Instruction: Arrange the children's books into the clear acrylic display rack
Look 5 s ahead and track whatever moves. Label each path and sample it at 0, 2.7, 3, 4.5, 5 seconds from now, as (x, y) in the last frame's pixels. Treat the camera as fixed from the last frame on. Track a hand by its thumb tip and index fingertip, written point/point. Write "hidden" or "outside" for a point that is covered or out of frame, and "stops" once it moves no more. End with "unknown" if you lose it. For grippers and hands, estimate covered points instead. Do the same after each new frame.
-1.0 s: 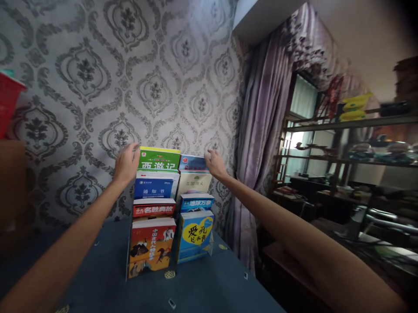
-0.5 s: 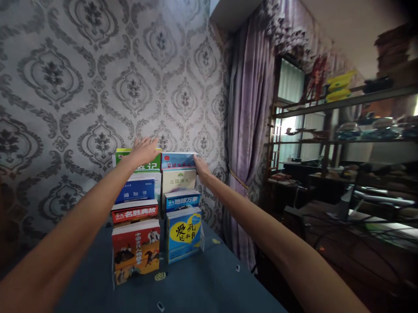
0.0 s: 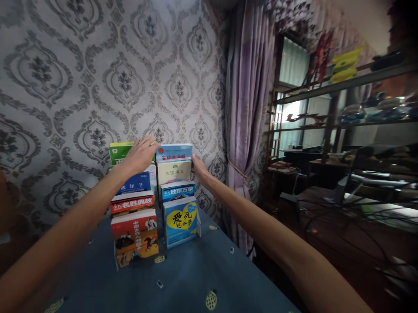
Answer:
left hand: (153, 150)/(159, 146) (155, 158)/(161, 158) (155, 159)/(161, 160) (156, 163)/(161, 163) (156, 164)/(161, 165)

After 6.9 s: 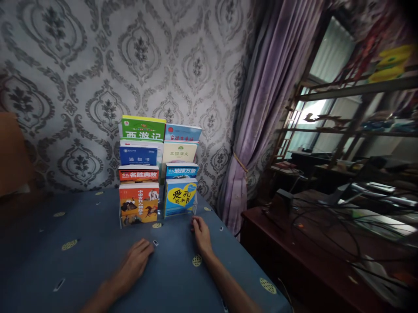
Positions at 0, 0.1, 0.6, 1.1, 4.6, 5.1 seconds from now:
right hand: (193, 219)/(190, 218) (193, 219)/(190, 219) (192, 218)/(190, 219) (191, 219)/(189, 222) (136, 249)/(132, 251) (133, 249)/(131, 251)

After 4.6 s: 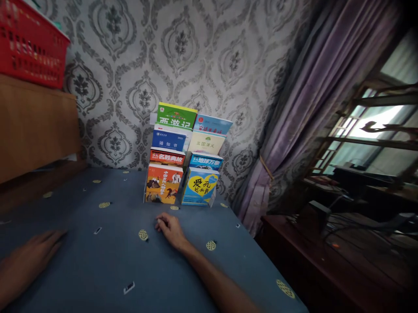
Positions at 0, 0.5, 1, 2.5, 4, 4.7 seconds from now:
right hand: (157, 221)/(154, 222) (156, 221)/(153, 222) (157, 220)/(155, 221) (163, 225)/(155, 222) (162, 223)/(158, 227) (201, 192)/(197, 193)

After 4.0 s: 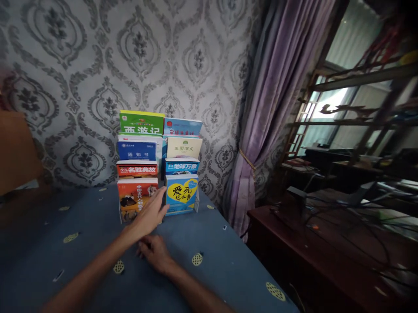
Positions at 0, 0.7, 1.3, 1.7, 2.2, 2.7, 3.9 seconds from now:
left hand: (166, 204)/(167, 188) (136, 247)/(146, 236) (141, 255)/(151, 245) stops
right hand: (140, 246)/(135, 251) (177, 202)/(174, 204) (208, 156)/(198, 159) (207, 157)/(197, 160) (204, 157)/(195, 160) stops

